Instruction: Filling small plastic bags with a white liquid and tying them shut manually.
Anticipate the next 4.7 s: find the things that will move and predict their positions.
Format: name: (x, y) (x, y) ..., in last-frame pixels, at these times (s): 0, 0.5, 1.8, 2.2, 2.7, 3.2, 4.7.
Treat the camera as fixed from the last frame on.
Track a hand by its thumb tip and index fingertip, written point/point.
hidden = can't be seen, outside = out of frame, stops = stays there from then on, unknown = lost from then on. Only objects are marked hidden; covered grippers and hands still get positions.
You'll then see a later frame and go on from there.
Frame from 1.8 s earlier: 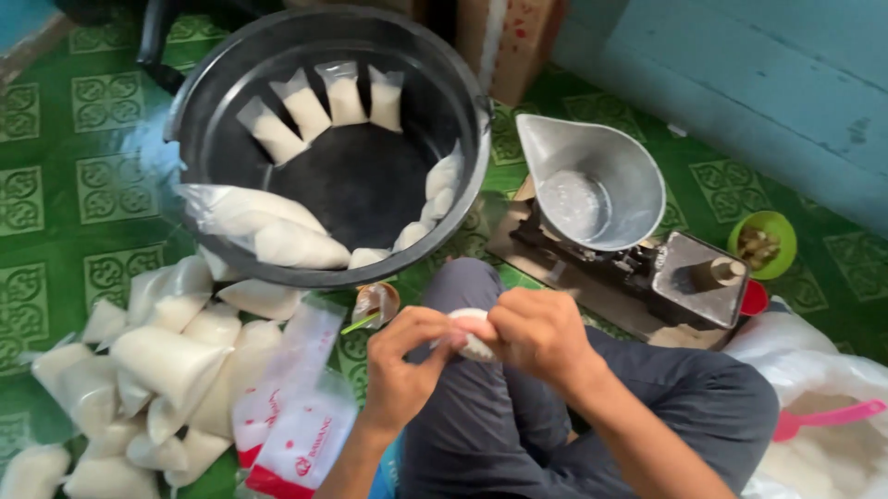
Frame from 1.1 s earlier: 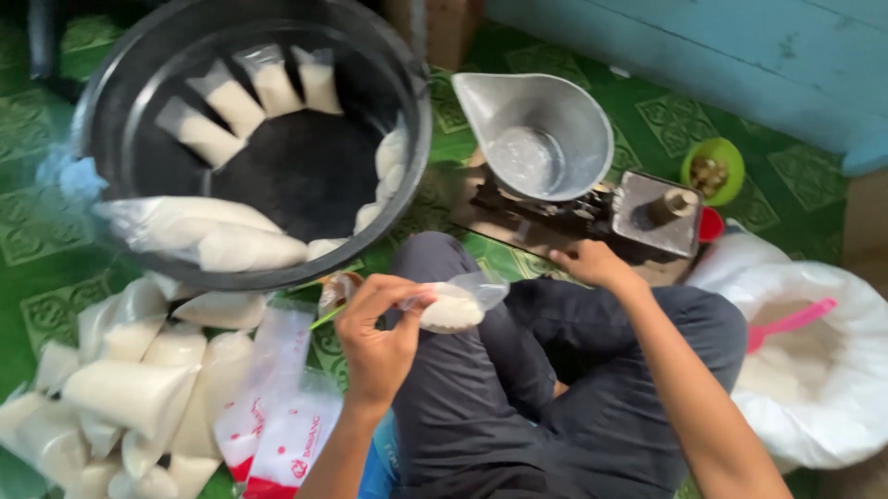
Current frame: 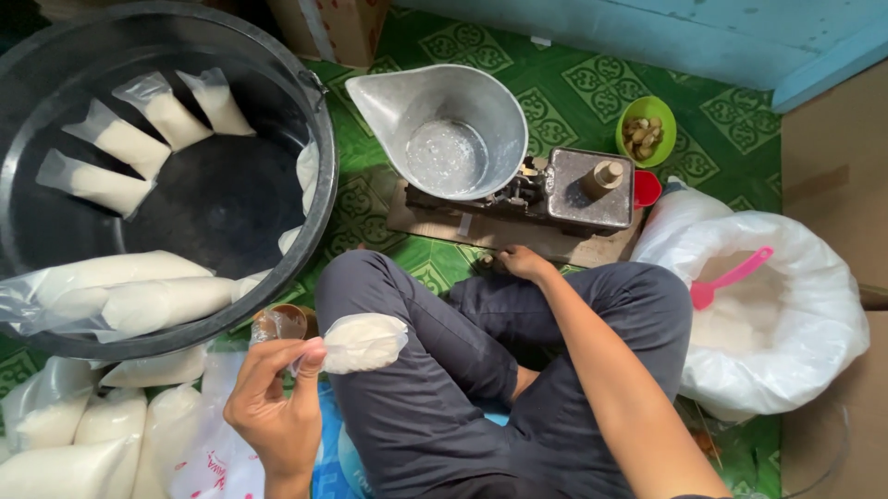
small clear plastic bag with white filling: (362, 342) (360, 349) (360, 432) (340, 401) (352, 341) (348, 345) (354, 347)
left hand: (326, 348)/(317, 347) (324, 357)/(313, 353) (311, 422)/(312, 421) (235, 404)/(234, 408) (357, 321)/(332, 322) (326, 342)/(323, 325) (341, 335)/(320, 338)
right hand: (501, 254)/(502, 258) (499, 242)/(493, 251) (379, 371)/(382, 381) (354, 343)/(345, 357) (338, 320)/(322, 336) (354, 335)/(354, 327) (343, 346)/(371, 315)

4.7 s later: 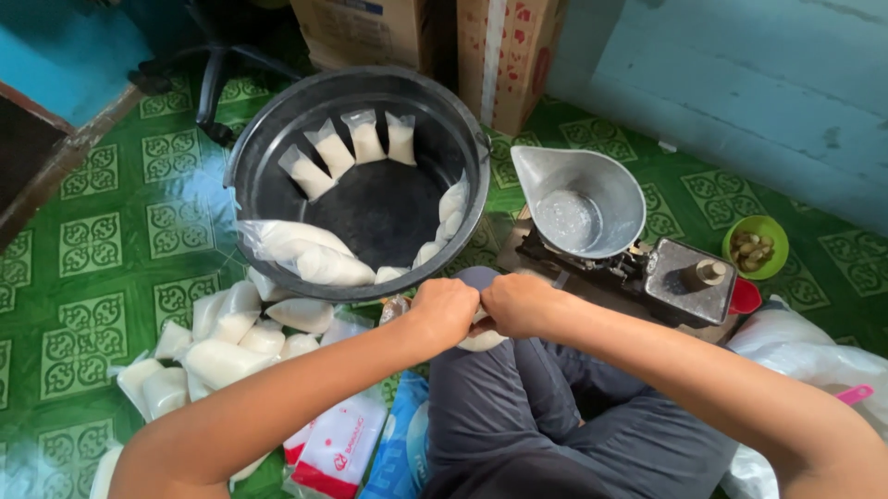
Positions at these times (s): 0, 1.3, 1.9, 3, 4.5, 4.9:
left hand: (470, 325)/(455, 321) (469, 327)/(454, 321) (465, 319)/(456, 318) (462, 326)/(452, 331) (477, 345)/(450, 308) (455, 351)/(456, 336)
right hand: (479, 329)/(503, 314) (482, 324)/(502, 312) (497, 319)/(502, 313) (483, 333)/(502, 327) (493, 324)/(514, 328) (493, 326)/(516, 333)

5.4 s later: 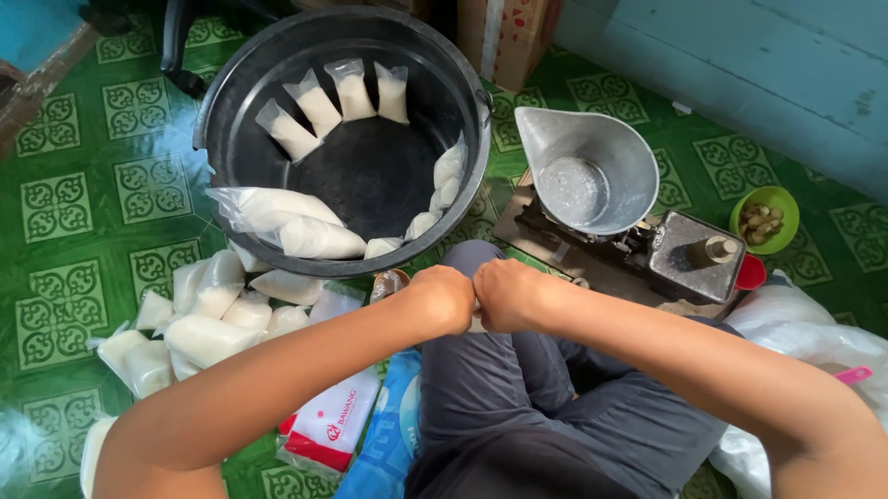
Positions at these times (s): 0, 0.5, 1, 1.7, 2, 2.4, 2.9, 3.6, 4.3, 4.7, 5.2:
small clear plastic bag with white filling: (477, 313) (480, 312) (480, 317) (483, 308) (489, 337) (498, 353) (505, 335) (484, 296) stops
left hand: (456, 318)/(452, 310) (461, 305)/(450, 303) (459, 302)/(451, 302) (460, 323)/(445, 321) (473, 336)/(453, 353) (498, 340)/(467, 358) (501, 307)/(492, 349) (488, 295)/(492, 338) (495, 301)/(490, 341) stops
right hand: (483, 315)/(496, 303) (491, 303)/(510, 301) (489, 301)/(502, 303) (504, 305)/(526, 315) (497, 327)/(532, 343) (508, 345)/(545, 348) (511, 311)/(544, 334) (503, 292)/(515, 327) (503, 300)/(517, 331) stops

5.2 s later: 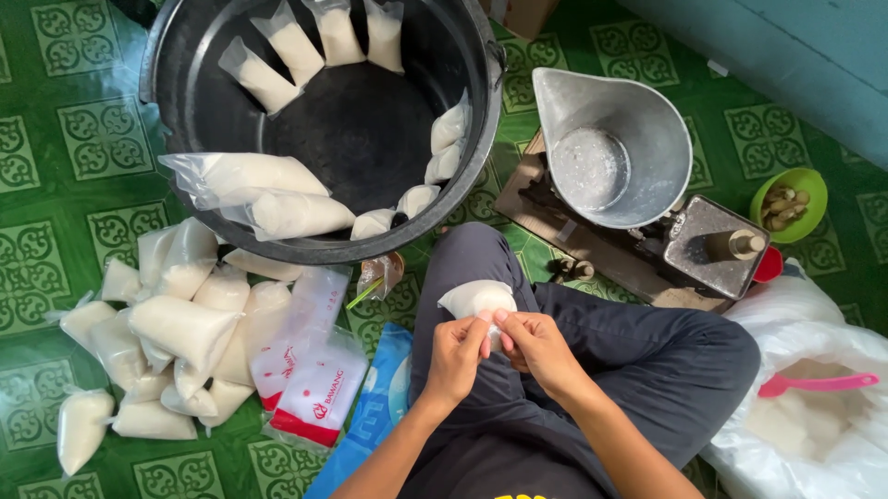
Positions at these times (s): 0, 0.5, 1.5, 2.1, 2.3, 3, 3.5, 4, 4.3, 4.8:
small clear plastic bag with white filling: (479, 302) (477, 301) (477, 303) (478, 304) (480, 309) (507, 338) (618, 338) outside outside outside
left hand: (491, 314)/(484, 358) (491, 315)/(485, 357) (484, 306)/(486, 365) (487, 306)/(484, 364) (491, 330)/(488, 368) (506, 363)/(478, 392) (620, 349)/(586, 361) outside outside outside
right hand: (498, 311)/(508, 347) (497, 312)/(508, 346) (500, 307)/(507, 351) (503, 311)/(507, 353) (512, 325)/(510, 361) (519, 367)/(505, 388) (590, 385)/(599, 372) (808, 442)/(809, 452) outside outside

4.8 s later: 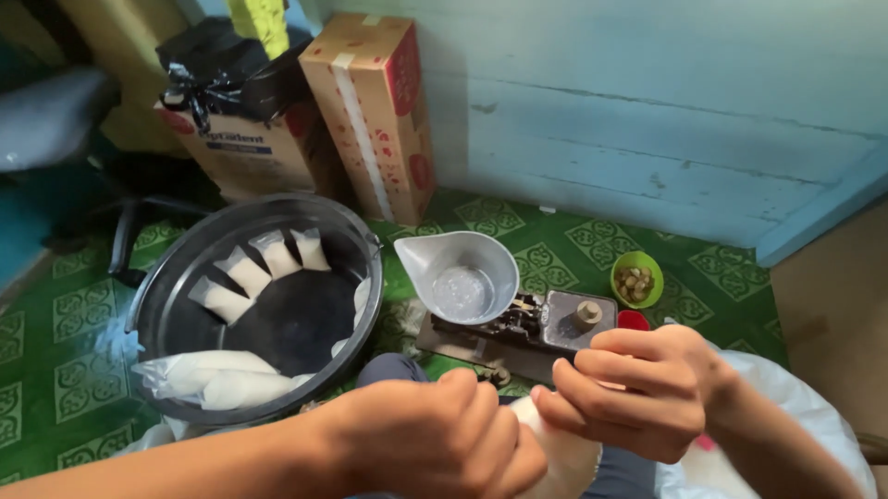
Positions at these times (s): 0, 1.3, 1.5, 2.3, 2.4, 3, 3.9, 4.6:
small clear plastic bag with white filling: (562, 450) (499, 458) (490, 426) (580, 379) (639, 399) (443, 392) (358, 408) (357, 404)
left hand: (507, 414)/(494, 426) (478, 438)/(474, 461) (477, 416)/(470, 445) (570, 423)/(541, 414) (609, 440)/(573, 425) (427, 390)/(414, 399) (341, 400)/(351, 424) (343, 410)/(356, 403)
right hand: (551, 380)/(547, 392) (512, 432)/(517, 433) (515, 418)/(539, 433) (495, 438)/(494, 463) (527, 418)/(517, 435) (467, 367)/(457, 359) (381, 391)/(383, 415) (379, 391)/(367, 403)

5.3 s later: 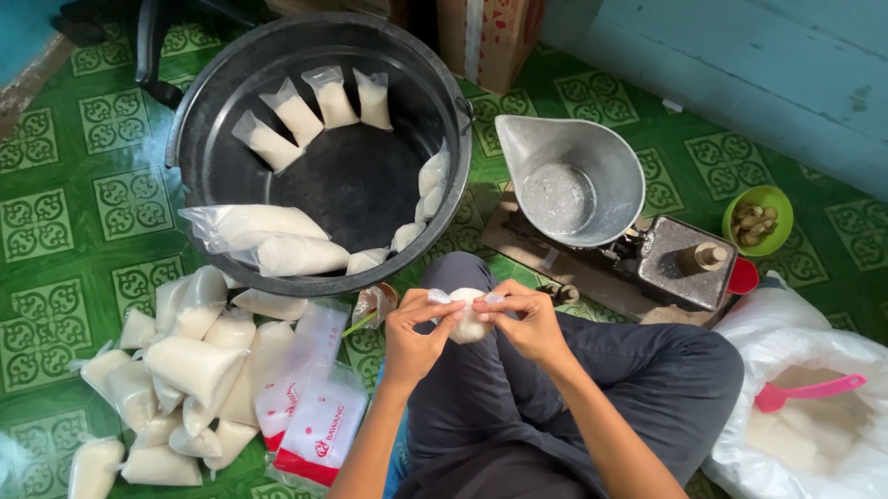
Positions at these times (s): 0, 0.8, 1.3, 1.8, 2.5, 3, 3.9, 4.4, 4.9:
left hand: (463, 313)/(463, 303) (457, 300)/(448, 302) (476, 307)/(469, 301) (475, 310)/(452, 279) (466, 310)/(449, 286) (470, 319)/(462, 307) (446, 293)/(433, 304) (457, 302)/(460, 285) (460, 299)/(453, 314)
right hand: (476, 318)/(477, 310) (482, 296)/(487, 288) (469, 300)/(470, 294) (473, 300)/(470, 301) (479, 307)/(474, 312) (477, 307)/(475, 312) (488, 305)/(491, 316) (468, 323)/(470, 308) (470, 317)/(482, 320)

